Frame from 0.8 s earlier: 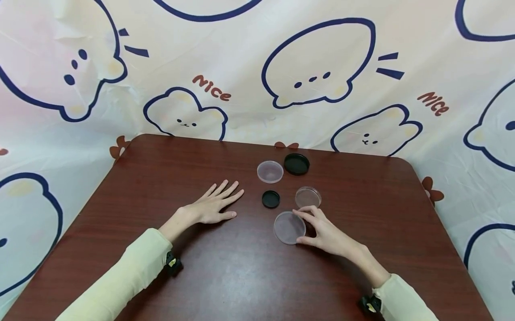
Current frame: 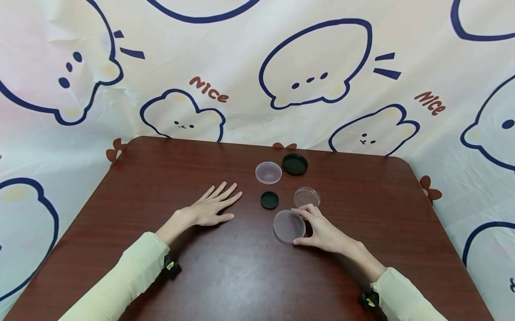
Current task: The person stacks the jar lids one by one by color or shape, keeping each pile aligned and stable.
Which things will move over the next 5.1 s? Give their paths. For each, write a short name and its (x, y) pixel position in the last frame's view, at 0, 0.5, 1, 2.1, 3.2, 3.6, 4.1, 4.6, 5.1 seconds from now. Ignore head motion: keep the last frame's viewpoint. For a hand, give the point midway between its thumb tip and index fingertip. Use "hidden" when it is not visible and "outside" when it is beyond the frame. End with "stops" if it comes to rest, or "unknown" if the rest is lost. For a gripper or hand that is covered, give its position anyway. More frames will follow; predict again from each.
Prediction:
large translucent plastic lid: (289, 226) (281, 183) (268, 171) stops
medium clear plastic lid: (307, 198) (307, 198) (307, 198) (307, 198) (307, 199) (307, 198) (301, 189) (287, 178) (269, 170)
right hand: (286, 225) (279, 184) (266, 171) (272, 170) (304, 198) (304, 196) (299, 188) (283, 176) (267, 168)

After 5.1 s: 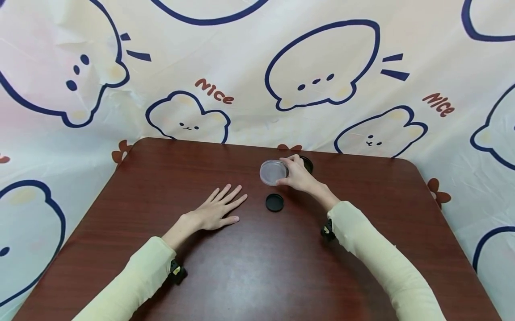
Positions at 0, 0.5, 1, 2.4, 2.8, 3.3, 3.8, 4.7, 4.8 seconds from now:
large black lid: (305, 164) (305, 164) (305, 164) (308, 176) stops
right hand: (272, 170) (267, 170) (269, 168) (305, 175) (303, 176) (302, 175) (278, 196) (269, 201) (269, 202)

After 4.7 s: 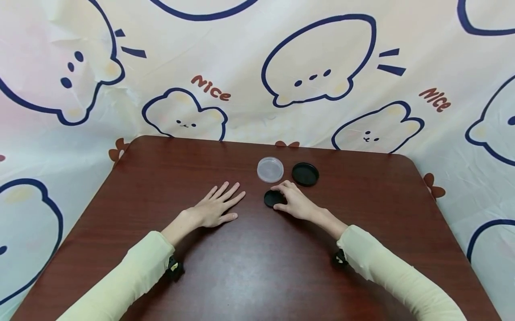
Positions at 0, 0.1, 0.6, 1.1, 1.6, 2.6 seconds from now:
small black lid: (273, 199) (273, 199) (296, 184) (306, 174) stops
right hand: (267, 198) (267, 199) (291, 182) (302, 172) (299, 172) (299, 179)

